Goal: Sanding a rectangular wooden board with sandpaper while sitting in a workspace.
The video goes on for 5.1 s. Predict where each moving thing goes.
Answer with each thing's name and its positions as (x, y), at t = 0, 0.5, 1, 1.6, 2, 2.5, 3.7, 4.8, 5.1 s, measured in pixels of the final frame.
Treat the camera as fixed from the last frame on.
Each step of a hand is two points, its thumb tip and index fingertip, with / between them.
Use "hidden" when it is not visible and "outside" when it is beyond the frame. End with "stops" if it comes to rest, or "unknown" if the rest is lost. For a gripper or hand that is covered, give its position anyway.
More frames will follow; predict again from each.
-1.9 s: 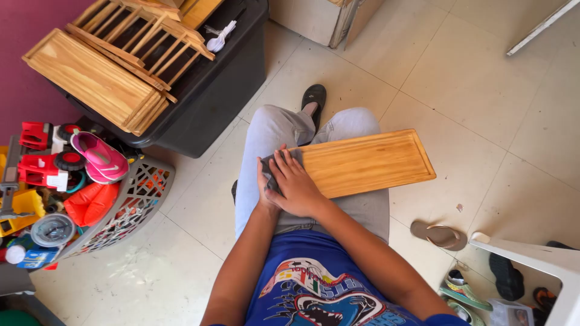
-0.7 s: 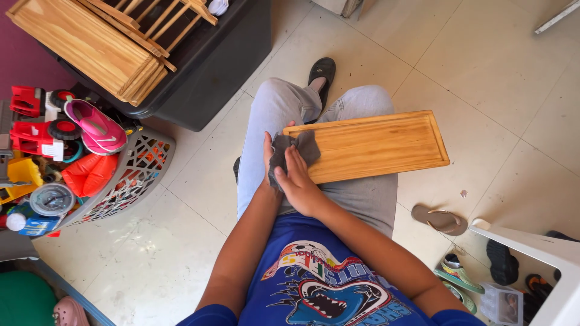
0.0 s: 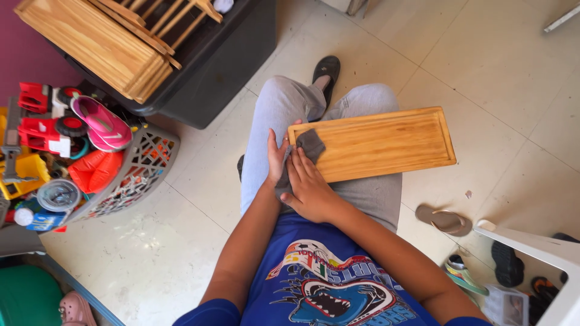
rectangular wooden tray: (372, 145) (372, 145) (378, 145) (373, 147) (371, 147) (376, 146) (382, 141) (284, 92) (277, 62)
gray sanding cloth: (303, 154) (315, 159) (364, 179) (375, 151) (435, 121) (330, 154) (487, 149) (366, 181) (356, 188)
left hand: (270, 130)/(302, 122) (284, 133)/(299, 128) (311, 138)/(305, 124) (313, 139)/(305, 125) (313, 141)/(305, 127) (303, 137)/(300, 127) (361, 203)/(376, 162) (248, 152)/(260, 124) (239, 147)/(259, 114)
right hand: (280, 196)/(289, 158) (297, 193)/(296, 164) (372, 196)/(366, 168) (348, 179)/(370, 149) (412, 113)/(456, 108) (291, 203)/(312, 161) (534, 154)/(513, 129) (356, 191)/(380, 170) (360, 184)/(355, 177)

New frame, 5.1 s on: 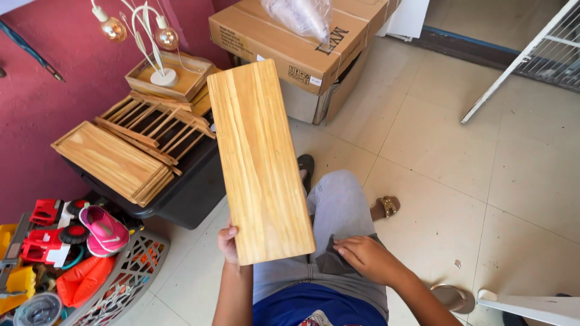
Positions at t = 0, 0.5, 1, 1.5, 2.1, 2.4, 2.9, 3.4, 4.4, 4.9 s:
rectangular wooden tray: (261, 161) (399, 161) (478, 277) outside outside outside hidden hidden hidden hidden
gray sanding cloth: (339, 258) (356, 252) (356, 252) (356, 252) (356, 252) (356, 252) (356, 252) (336, 252) (339, 269) (377, 256)
rectangular wooden tray: (107, 161) (107, 161) (107, 161) (107, 161) (107, 161) (107, 161) (107, 161) (107, 161) (109, 154) (93, 150)
left hand: (233, 230)/(249, 202) (346, 211)/(363, 180) (387, 250)/(400, 255) (383, 252)/(391, 257) (377, 246)/(386, 253) (373, 249)/(379, 263) (262, 200)/(265, 182) (139, 200)/(147, 202) (114, 192)/(119, 197) (90, 197)/(96, 193)
right hand: (341, 251)/(336, 247) (427, 262)/(405, 270) (485, 315)/(463, 322) outside outside outside (403, 274)/(390, 263) (330, 282)/(323, 249) (347, 282)/(343, 257) (384, 275)/(375, 264)

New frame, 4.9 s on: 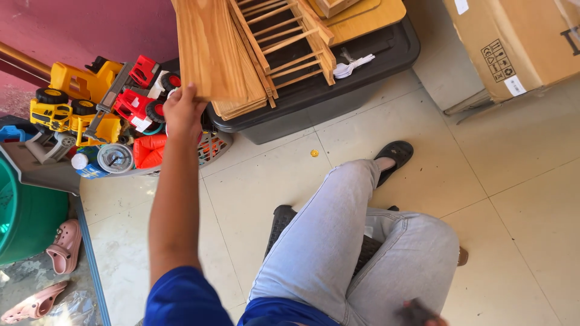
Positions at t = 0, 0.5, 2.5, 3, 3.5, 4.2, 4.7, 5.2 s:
gray sanding cloth: (417, 313) (560, 324) outside outside hidden outside outside hidden
rectangular wooden tray: (210, 43) (303, 168) hidden hidden hidden hidden hidden hidden
left hand: (189, 84)/(196, 80) (226, 216)/(230, 201) unknown
right hand: (407, 325)/(406, 308) outside outside outside outside outside outside unknown

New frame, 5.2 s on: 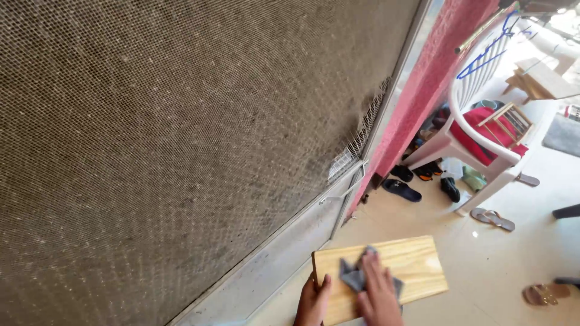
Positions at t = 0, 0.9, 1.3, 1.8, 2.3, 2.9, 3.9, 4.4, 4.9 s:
gray sanding cloth: (362, 273) outside outside outside outside (544, 111) (500, 183) (495, 194) (490, 203)
rectangular wooden tray: (381, 276) (522, 259) outside outside (515, 112) (495, 116) (537, 234) (507, 219) (488, 209)
metal screen door: (227, 199) (227, 199) (227, 199) (227, 199) (227, 199) (227, 199) (227, 199) (227, 199) (304, 230)
left hand: (328, 275)/(332, 267) (462, 237)/(458, 231) (532, 222)/(531, 223) (539, 175)/(532, 180) (499, 113)/(486, 116) (489, 129)/(477, 133) outside/(554, 279) (390, 190)/(372, 187) (374, 214)/(369, 220)
right hand: (360, 293)/(368, 258) outside outside outside outside (556, 114)/(550, 114) (507, 184)/(483, 161) unknown

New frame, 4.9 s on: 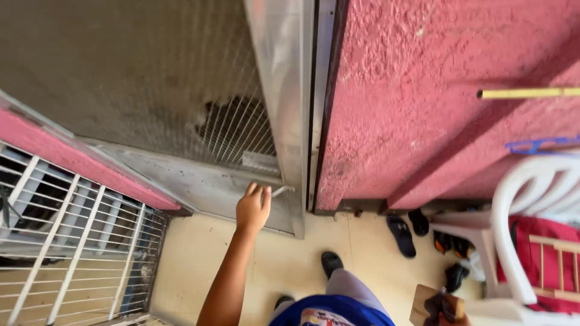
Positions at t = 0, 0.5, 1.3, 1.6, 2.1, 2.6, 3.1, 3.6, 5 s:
gray sanding cloth: (442, 306) outside outside outside outside outside hidden hidden outside
rectangular wooden tray: (433, 308) (350, 325) outside outside outside outside hidden outside outside
metal screen door: (190, 145) (148, 178) (250, 222) hidden hidden hidden hidden hidden hidden
left hand: (268, 187)/(265, 190) (204, 265)/(209, 276) outside/(322, 318) outside outside outside unknown
right hand: (434, 314)/(437, 301) outside/(363, 324) outside outside outside outside unknown

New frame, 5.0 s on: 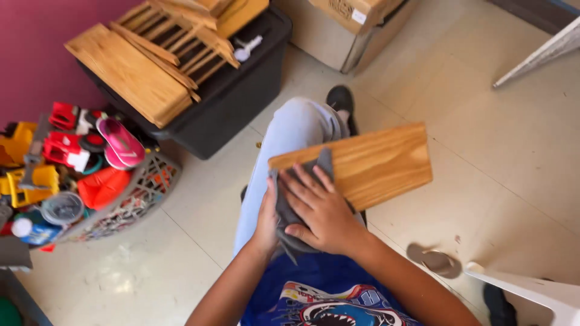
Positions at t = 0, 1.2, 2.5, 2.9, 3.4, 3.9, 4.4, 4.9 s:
gray sanding cloth: (299, 199) (251, 204) (256, 204) (254, 206) (255, 209) (259, 208) (250, 210) (346, 173)
rectangular wooden tray: (352, 174) (312, 198) (316, 197) (311, 199) (312, 202) (313, 200) (319, 199) (286, 200)
left hand: (268, 179)/(293, 169) (221, 191)/(221, 177) (204, 240)/(205, 226) (190, 245)/(190, 231) (197, 200)/(197, 187) (220, 208)/(223, 201) (239, 211)/(249, 204) (211, 224)/(207, 211)
right hand: (286, 226)/(283, 181) (249, 229)/(243, 199) (246, 230)/(235, 200) (244, 230)/(233, 200) (247, 231)/(236, 201) (248, 227)/(236, 198) (257, 224)/(238, 211) (346, 172)/(348, 150)

